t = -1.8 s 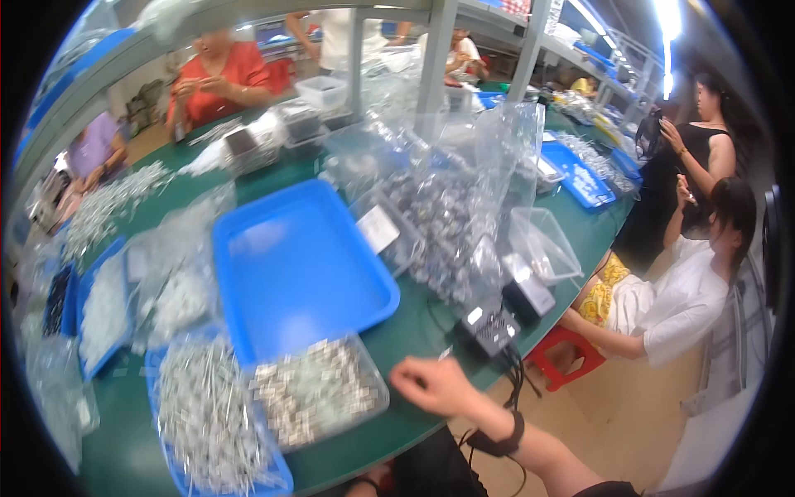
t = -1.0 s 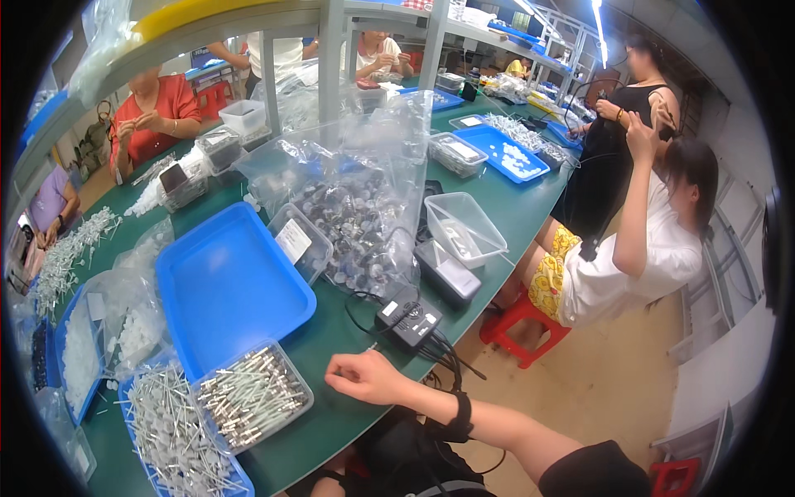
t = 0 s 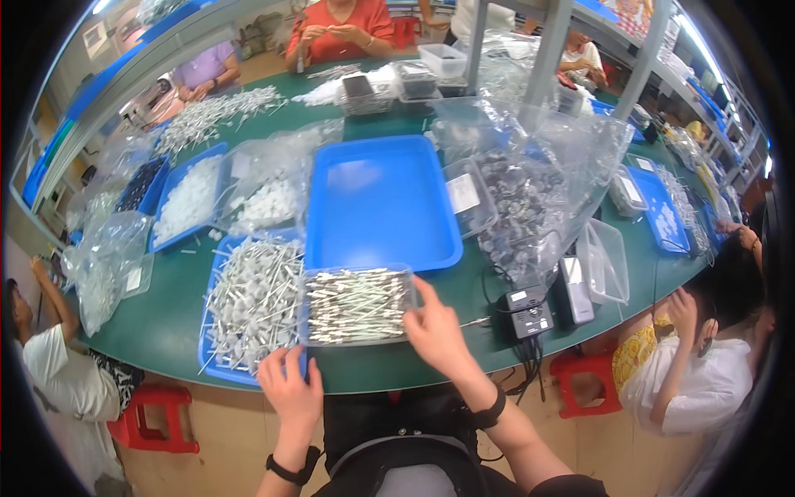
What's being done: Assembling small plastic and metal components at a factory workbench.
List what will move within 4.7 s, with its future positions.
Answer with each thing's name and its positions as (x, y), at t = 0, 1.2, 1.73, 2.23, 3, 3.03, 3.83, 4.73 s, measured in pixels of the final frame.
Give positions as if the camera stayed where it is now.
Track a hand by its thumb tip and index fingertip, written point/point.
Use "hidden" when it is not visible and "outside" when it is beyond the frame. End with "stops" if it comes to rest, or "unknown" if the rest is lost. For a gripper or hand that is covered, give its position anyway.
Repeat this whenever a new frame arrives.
clear plastic box of metal-tipped wires: (356, 306) (406, 302) (406, 302) (406, 302) (406, 302) (406, 302) (406, 302) (408, 308)
blue tray of capped wires: (253, 306) (272, 309) (277, 302) (277, 302) (277, 302) (277, 302) (235, 293) (220, 279)
white wire with metal tip: hidden (417, 263) (444, 264) (456, 283) (449, 314) (443, 318) (244, 308) hidden
white plastic cap: hidden hidden hidden hidden hidden hidden (224, 226) (361, 205)
left hand: (307, 363)/(300, 351) (306, 301)/(304, 282) (286, 311)/(285, 292) (280, 208)/(273, 203) (272, 187)/(277, 185) (270, 186)/(276, 184) (218, 222)/(224, 217) (353, 206)/(363, 190)
right hand: (408, 314)/(418, 281) (420, 268)/(422, 259) (452, 275)/(449, 264) (463, 289)/(457, 282) (449, 323)/(443, 315) (446, 326)/(440, 319) (254, 319)/(258, 329) (458, 282)/(466, 275)

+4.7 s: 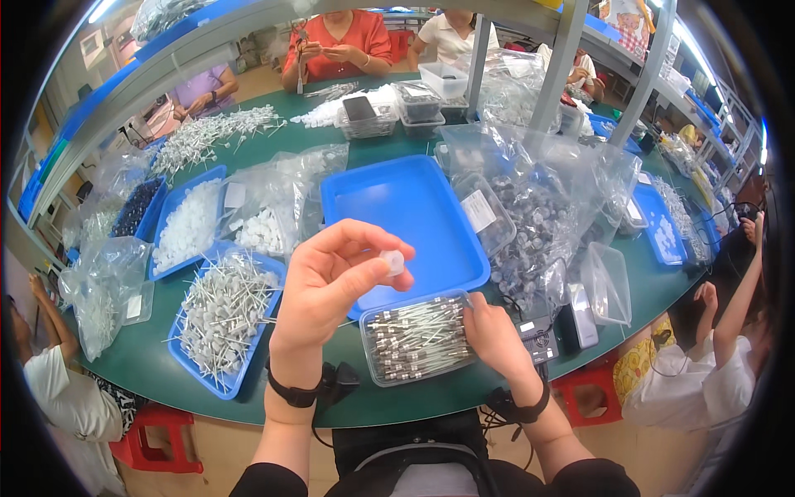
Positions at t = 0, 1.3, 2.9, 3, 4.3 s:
white wire with metal tip: hidden (509, 272) (498, 232) (499, 232) (498, 221)
white plastic cap: (391, 262) (412, 254) hidden hidden hidden
left hand: (384, 264)/(392, 246) (408, 265)/(421, 236) (414, 274)/(427, 251) (415, 277)/(429, 254) (419, 268)/(435, 254)
right hand: (469, 312)/(476, 304) (488, 250)/(472, 216) (465, 243)/(477, 239) (464, 242)/(476, 238) (445, 237)/(467, 237)

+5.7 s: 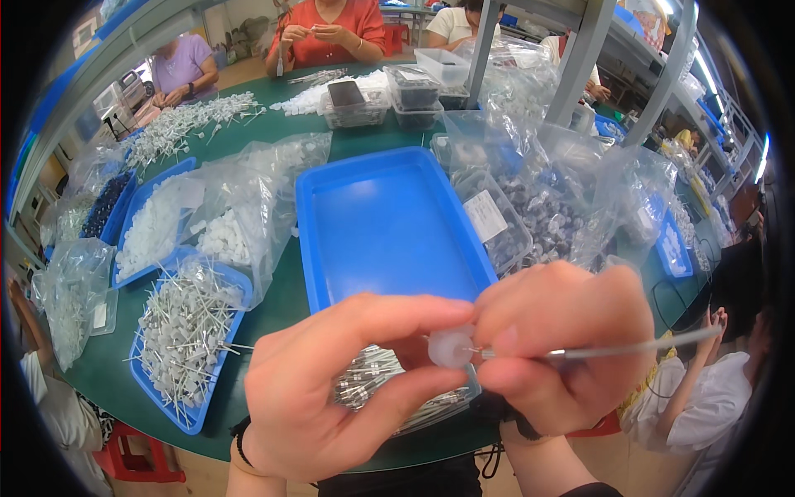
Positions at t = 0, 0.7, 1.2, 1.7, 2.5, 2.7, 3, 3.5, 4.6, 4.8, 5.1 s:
white wire with metal tip: (594, 350) (586, 380) (588, 382) (605, 354) (553, 279) (556, 282) (553, 315) (554, 337) (612, 356) (608, 350) (601, 375)
white plastic cap: (450, 348) (455, 371) (451, 373) (453, 380) (413, 349) (401, 332) (382, 335) (366, 353) (454, 346) (451, 342) (444, 342)
left hand: (452, 388)/(427, 315) (438, 393)/(411, 328) (436, 390)/(416, 331) (469, 415)/(414, 333) (459, 377)/(433, 348) (443, 357)/(439, 331) (432, 357)/(421, 324) (399, 364)/(383, 341) (478, 385)/(406, 311) (473, 380)/(402, 317) (468, 380)/(390, 322)
right hand: (458, 382)/(514, 330) (478, 437)/(525, 360) (487, 439)/(520, 354) (493, 456)/(524, 366) (487, 320)/(509, 305) (485, 321)/(511, 295) (489, 359)/(513, 292) (505, 395)/(519, 298) (544, 426)/(584, 319) (499, 412)/(556, 323) (509, 387)/(562, 322)

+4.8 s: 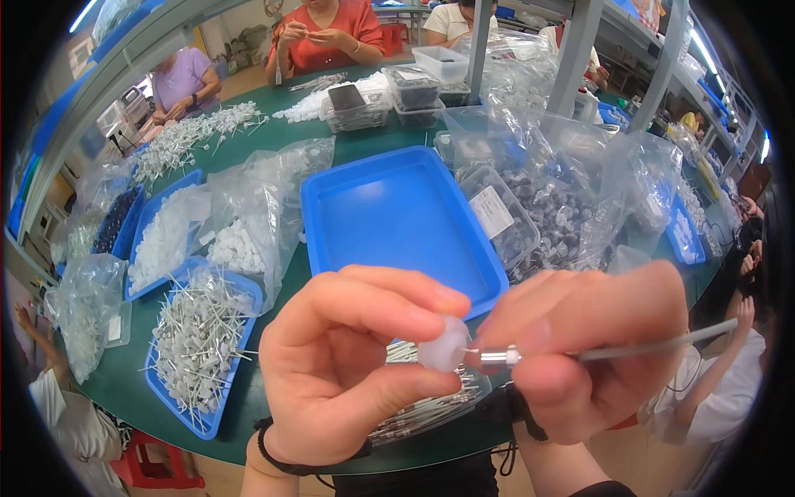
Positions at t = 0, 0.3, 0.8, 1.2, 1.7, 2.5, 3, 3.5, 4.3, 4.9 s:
white wire with metal tip: (605, 353) (597, 379) (598, 384) (596, 389) (605, 389) (600, 393) (592, 389) (594, 398) (542, 341) (456, 313)
white plastic cap: (441, 345) (434, 346) (439, 348) (435, 349) (450, 358) (444, 362) (439, 357) (444, 370) (417, 350) (397, 336)
left hand: (465, 384)/(391, 321) (461, 384)/(379, 326) (457, 378)/(375, 337) (457, 385)/(368, 336) (474, 403)/(393, 330) (467, 402)/(394, 347) (453, 377)/(393, 359) (453, 391)/(396, 371) (412, 372)/(394, 353) (402, 373)/(375, 305)
right hand: (487, 418)/(548, 324) (498, 392)/(555, 323) (494, 414)/(564, 335) (486, 414)/(543, 346) (502, 441)/(558, 354) (488, 442)/(546, 361) (471, 409)/(527, 358) (451, 420)/(495, 366) (460, 393)/(501, 320) (418, 322)/(416, 321)

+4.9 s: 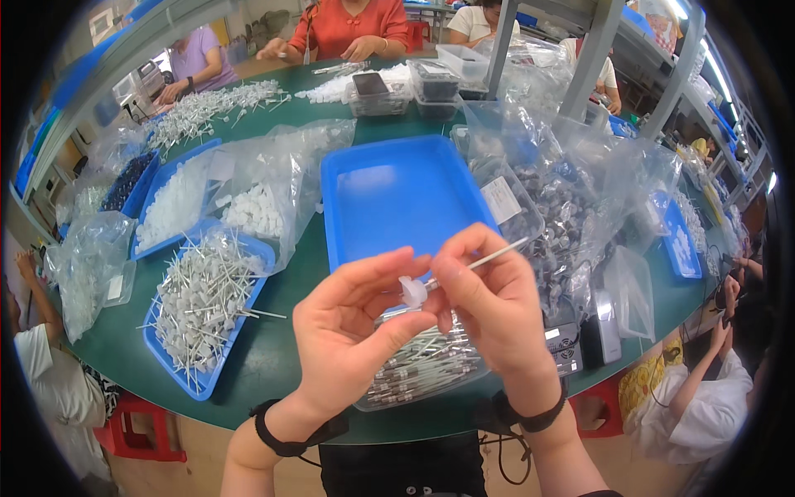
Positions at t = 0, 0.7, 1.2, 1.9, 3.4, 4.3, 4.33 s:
clear bag of white caps: (267, 193) (267, 193) (267, 193) (267, 193) (265, 191) (281, 202) (282, 202)
white wire with metal tip: (476, 262) (456, 291) (452, 301) (435, 201) stops
white plastic cap: (414, 292) (422, 313) (414, 327) (454, 218) stops
left hand: (420, 320)/(401, 252) (407, 315)/(416, 291) (408, 328)/(412, 310) (316, 286)/(322, 275) (291, 222)/(272, 196) (298, 225)/(294, 209) (297, 227)/(293, 213)
right hand: (442, 266)/(438, 269) (441, 285)/(439, 298) (438, 298)/(434, 311) (460, 263)/(470, 239) (432, 306)/(430, 301) (430, 302)/(427, 296) (430, 301)/(427, 295)

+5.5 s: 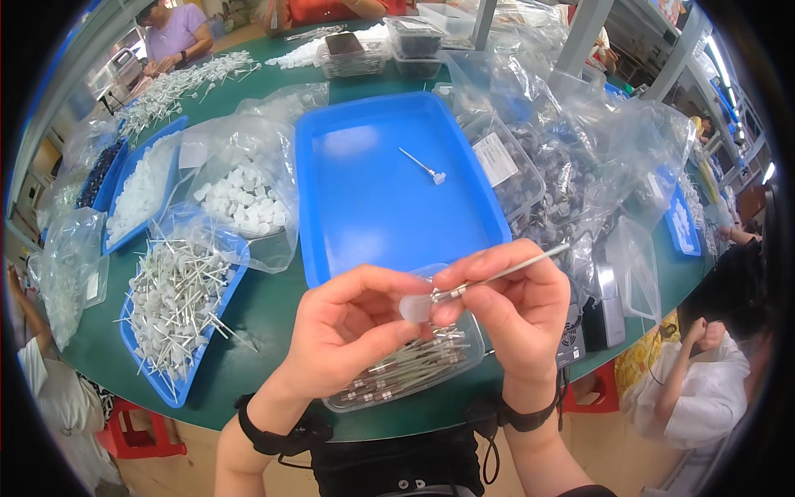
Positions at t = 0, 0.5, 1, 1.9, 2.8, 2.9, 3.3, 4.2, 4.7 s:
white wire with metal tip: (499, 271) (486, 292) (476, 289) (476, 281) (491, 317) (491, 318) (490, 324) stops
white plastic cap: (416, 307) (377, 303) (392, 318) (400, 307) (407, 317) (407, 317) stops
left hand: (407, 330)/(422, 285) (379, 327)/(380, 286) (392, 341)/(391, 305) (398, 321)/(402, 286) (395, 333)/(408, 294) (396, 333)/(408, 294) (394, 335)/(406, 292) stops
right hand: (476, 297)/(476, 270) (449, 304)/(458, 288) (432, 311)/(436, 292) (426, 302)/(433, 283) (423, 328)/(436, 307) (422, 330)/(435, 309) (416, 331)/(432, 312) (418, 330)/(436, 311) (413, 337)/(432, 316)

